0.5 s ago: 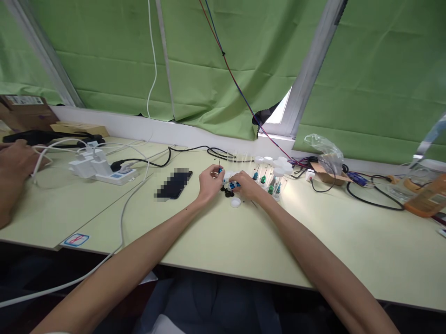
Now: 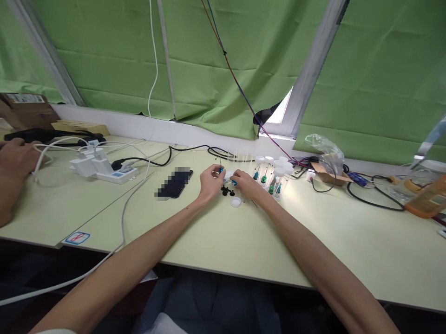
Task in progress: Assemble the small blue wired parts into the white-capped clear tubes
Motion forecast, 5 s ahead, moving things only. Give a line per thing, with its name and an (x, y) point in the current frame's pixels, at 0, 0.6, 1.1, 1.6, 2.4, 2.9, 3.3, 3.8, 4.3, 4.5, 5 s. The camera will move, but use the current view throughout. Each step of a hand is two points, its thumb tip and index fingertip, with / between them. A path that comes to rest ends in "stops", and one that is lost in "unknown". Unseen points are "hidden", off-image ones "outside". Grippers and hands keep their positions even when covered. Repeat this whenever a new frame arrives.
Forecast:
small blue wired part: (221, 171) (222, 174) (222, 174) (222, 174) (221, 173) (222, 173) (223, 174) (238, 183) (241, 183) stops
left hand: (226, 171)/(225, 170) (227, 175)/(226, 175) (227, 176)/(226, 175) (227, 176)/(226, 175) (226, 174)/(226, 174) (227, 174)/(226, 174) (230, 174)/(229, 174) (248, 185)/(246, 185) (245, 186)/(246, 183) stops
right hand: (238, 185)/(230, 181) (239, 181)/(231, 183) (241, 181)/(233, 178) (238, 180)/(233, 179) (229, 193)/(227, 195) (230, 192)/(229, 196) (236, 183)/(236, 186) (244, 176)/(244, 178) stops

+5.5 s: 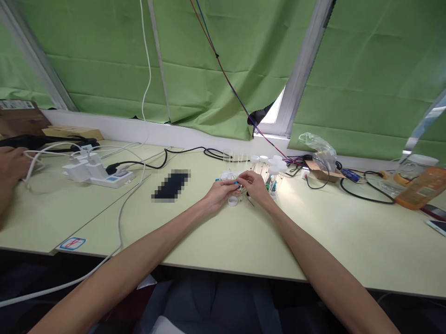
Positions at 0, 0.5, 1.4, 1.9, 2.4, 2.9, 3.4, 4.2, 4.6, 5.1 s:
left hand: (240, 186)/(241, 183) (242, 186)/(242, 183) (241, 186)/(242, 184) (240, 185)/(239, 183) (235, 183)/(236, 181) (233, 175)/(235, 180) stops
right hand: (238, 179)/(239, 180) (236, 179)/(238, 181) (235, 181)/(238, 181) (242, 177)/(241, 180) (249, 188)/(244, 190) (246, 186)/(240, 186) (241, 185)/(241, 187) (247, 186)/(243, 187) stops

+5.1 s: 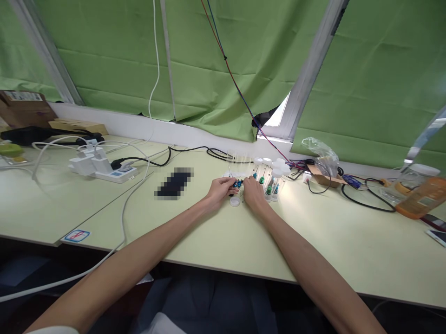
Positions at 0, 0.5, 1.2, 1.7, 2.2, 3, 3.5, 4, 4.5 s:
right hand: (249, 188)/(245, 187) (249, 184)/(246, 185) (242, 183)/(241, 186) (243, 185)/(241, 187) (237, 189)/(235, 191) (242, 183)/(239, 180) (246, 177)/(242, 169) (246, 175)/(244, 169) (244, 175)/(242, 173)

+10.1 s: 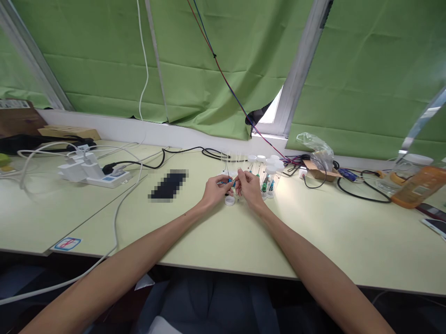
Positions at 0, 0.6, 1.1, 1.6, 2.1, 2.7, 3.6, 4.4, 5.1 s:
right hand: (239, 168)/(237, 181) (241, 167)/(235, 179) (237, 170)/(231, 176) (233, 174)/(231, 178) (231, 177)/(232, 180) (236, 170)/(234, 181) (235, 172)/(229, 176) (233, 173)/(233, 182) (239, 169)/(232, 178)

